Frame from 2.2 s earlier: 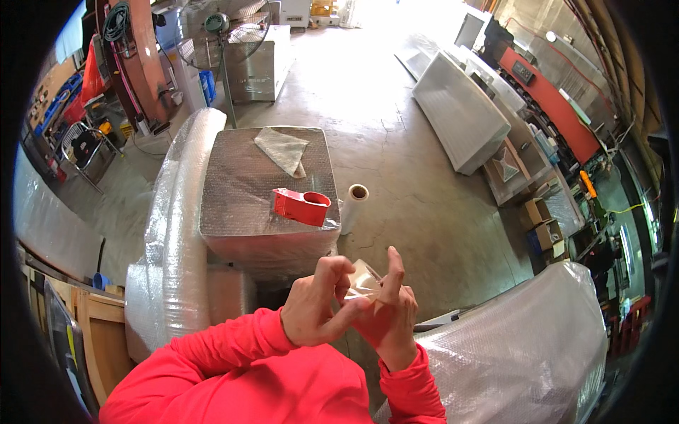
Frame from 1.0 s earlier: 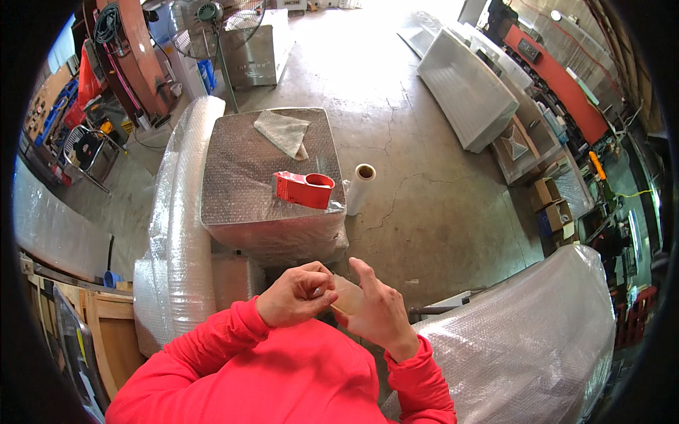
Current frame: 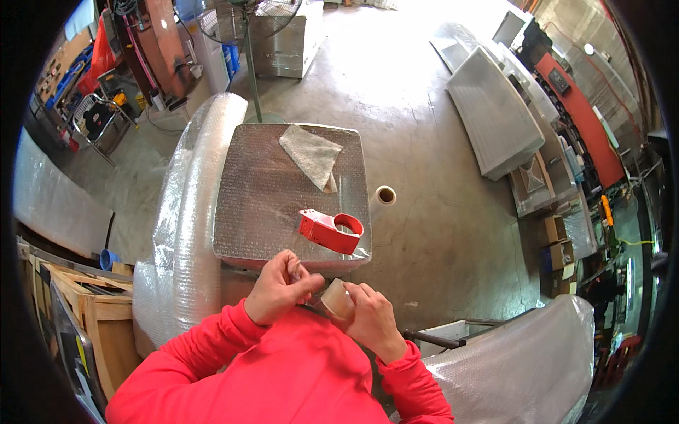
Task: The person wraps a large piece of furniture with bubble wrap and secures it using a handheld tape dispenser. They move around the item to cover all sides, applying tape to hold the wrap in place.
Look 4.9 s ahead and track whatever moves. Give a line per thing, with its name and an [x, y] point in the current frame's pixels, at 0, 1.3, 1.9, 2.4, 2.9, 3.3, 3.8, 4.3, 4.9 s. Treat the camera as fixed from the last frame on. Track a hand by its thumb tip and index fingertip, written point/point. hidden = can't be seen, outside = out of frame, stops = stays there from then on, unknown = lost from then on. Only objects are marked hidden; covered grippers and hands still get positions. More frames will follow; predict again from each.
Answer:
clear packing tape roll: [338, 300] [352, 342] [376, 332] [375, 337] [373, 361] [367, 357] [358, 352] [359, 305] [360, 257]
red handheld tape dispenser: [331, 231] [392, 321] [394, 346] [386, 359] [377, 375] [382, 384] [369, 377] [371, 366] [341, 267]
left hand: [319, 280]/[296, 271] [348, 335]/[345, 310] [369, 317]/[356, 293] [369, 322]/[357, 299] [364, 365]/[366, 348] [367, 376]/[367, 362] [375, 336]/[356, 311] [391, 338]/[377, 326] [330, 364]/[323, 375]
right hand: [331, 313]/[346, 285] [380, 337]/[407, 320] [347, 368]/[407, 348] [348, 373]/[401, 354] [346, 383]/[391, 365] [347, 388]/[391, 370] [350, 396]/[398, 366] [357, 381]/[379, 343] [333, 291]/[348, 264]

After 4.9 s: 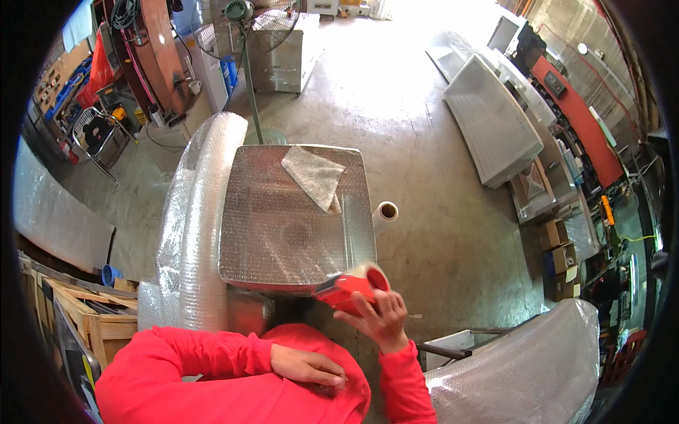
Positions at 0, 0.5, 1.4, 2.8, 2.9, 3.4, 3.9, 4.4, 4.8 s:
clear packing tape roll: [368, 280] [336, 253] [336, 253] [368, 306] [374, 321] [429, 398] [440, 423] outside outside
red handheld tape dispenser: [350, 290] [327, 268] [327, 268] [414, 309] [422, 320] [455, 399] outside outside outside
left hand: [342, 383]/[334, 394] [334, 308]/[327, 328] [453, 335]/[466, 322] [349, 290]/[374, 245] [371, 325]/[411, 270] [472, 407]/[489, 383] [496, 419]/[493, 417] outside unknown
right hand: [342, 312]/[357, 288] [347, 316]/[361, 275] [453, 368]/[475, 341] [411, 326]/[409, 299] [421, 337]/[415, 306] [427, 411]/[445, 389] outside/[461, 413] outside outside

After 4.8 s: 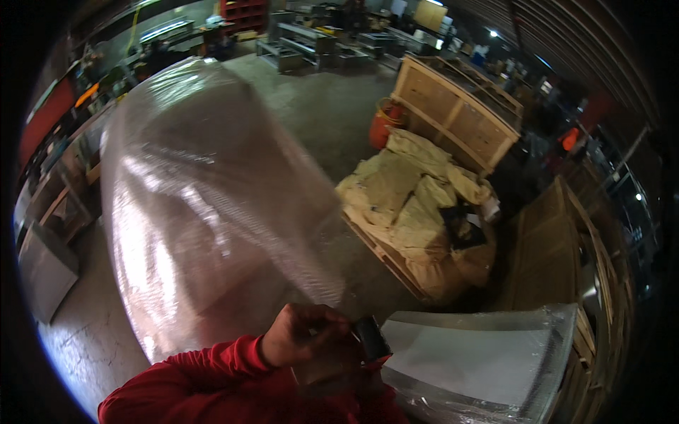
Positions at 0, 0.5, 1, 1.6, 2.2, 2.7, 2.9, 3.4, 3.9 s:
clear packing tape roll: [324, 371] [439, 262] hidden hidden [280, 56] [297, 52] [302, 56] [291, 52] hidden
red handheld tape dispenser: [364, 352] [452, 262] [425, 171] [373, 100] [263, 43] [280, 55] [280, 61] [271, 59] [270, 59]
left hand: [340, 329]/[347, 322] [441, 242]/[433, 245] [418, 173]/[419, 182] [341, 117]/[339, 122] [182, 101]/[175, 102] [188, 111]/[174, 101] [199, 100]/[195, 82] [271, 92]/[260, 89] [223, 54]/[203, 61]
right hand: [376, 353]/[348, 340] [436, 284]/[443, 259] [426, 195]/[424, 173] [377, 129]/[361, 104] [266, 63]/[241, 64] [299, 65]/[274, 68] [299, 69]/[277, 76] [288, 68]/[267, 74] [283, 70]/[266, 71]

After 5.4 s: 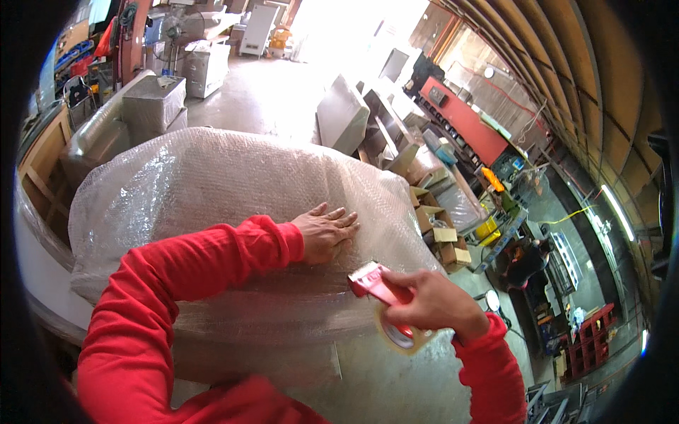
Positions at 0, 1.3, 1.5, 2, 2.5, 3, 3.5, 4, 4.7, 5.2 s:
clear packing tape roll: [401, 329] [292, 397] hidden hidden hidden hidden hidden hidden hidden hidden
red handheld tape dispenser: [383, 290] [305, 390] [201, 264] [215, 200] [178, 195] stops
large bubble wrap sheet: [260, 228] [260, 228] [260, 228] [260, 228] [172, 216] [129, 212] [129, 230] [129, 226] [135, 233] [164, 235]
left hand: [346, 248]/[355, 226] [225, 420]/[225, 421] [193, 402]/[198, 406] [137, 372]/[146, 379] [91, 250]/[102, 253] [68, 293]/[85, 308] [95, 254]/[96, 258] [96, 240]/[98, 254] [100, 270]/[102, 275] [122, 284]/[123, 286]
right hand: [392, 313]/[387, 279] [304, 400]/[324, 360] [226, 277]/[240, 229] [243, 184]/[252, 153] [83, 294]/[89, 291] [79, 302]/[84, 309] [75, 305]/[76, 317] [73, 316]/[77, 324] [81, 328]/[84, 337] [109, 339]/[114, 343]

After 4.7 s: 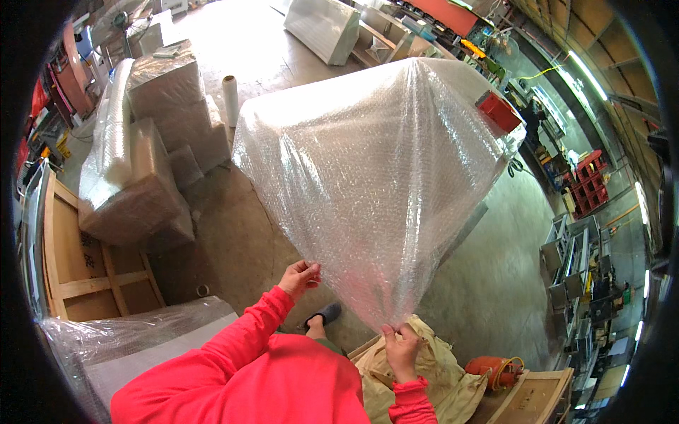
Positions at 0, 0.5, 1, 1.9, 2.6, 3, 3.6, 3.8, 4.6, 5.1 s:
clear packing tape roll: hidden hidden hidden [521, 220] [463, 282] [418, 317] [421, 275] [438, 279] hidden hidden
red handheld tape dispenser: [499, 113] [499, 113] [499, 113] [538, 215] [374, 367] [400, 329] [404, 285] [425, 279] [413, 324] [455, 260]
large bubble wrap sheet: [366, 180] [370, 168] [384, 162] [386, 167] [384, 172] [384, 172] [384, 172] [396, 165] [399, 160] [458, 162]
left hand: [315, 265]/[316, 268] [336, 255]/[333, 257] [371, 295]/[363, 292] [369, 295]/[362, 291] [351, 351]/[357, 351] [336, 283]/[338, 283] [365, 306]/[375, 298] [373, 293]/[391, 281] [377, 281]/[388, 266] [472, 287]/[474, 265]
right hand: [385, 327]/[390, 330] [393, 305]/[399, 301] [403, 294]/[405, 285] [542, 217]/[540, 209] [377, 381]/[377, 362] [402, 340]/[391, 323] [404, 291]/[397, 282] [418, 292]/[417, 275] [404, 333]/[412, 317] [437, 274]/[448, 256]

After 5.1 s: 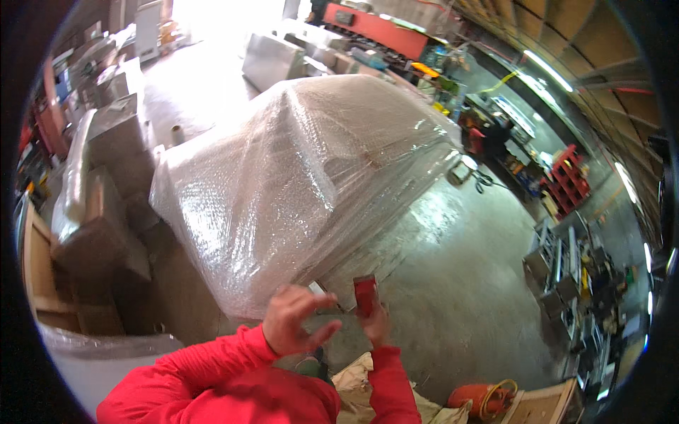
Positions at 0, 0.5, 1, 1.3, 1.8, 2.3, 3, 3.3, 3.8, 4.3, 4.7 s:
red handheld tape dispenser: [366, 296] [372, 268] [372, 268] [372, 268] [364, 280] [361, 278] [368, 343] [324, 357] [299, 358] [314, 333] [309, 324]
large bubble wrap sheet: [297, 180] [297, 180] [310, 155] [306, 158] [303, 184] [303, 184] [303, 184] [303, 184] [303, 184] [303, 184] [299, 192]
left hand: [339, 330]/[334, 303] [349, 203]/[306, 191] [339, 176]/[335, 173] [379, 200]/[378, 195] [339, 202]/[285, 163] [363, 198]/[357, 164] [322, 322]/[326, 332] [290, 333]/[296, 341] [268, 330]/[271, 334] [247, 270]/[232, 243] [284, 327]/[297, 307]
right hand: [356, 313]/[368, 292] [375, 248]/[383, 231] [342, 190]/[333, 175] [373, 213]/[369, 186] [362, 302]/[372, 279] [359, 295]/[368, 277] [364, 364]/[376, 324] [332, 377]/[329, 344] [307, 383]/[297, 352] [322, 357]/[314, 327] [313, 348]/[310, 318]

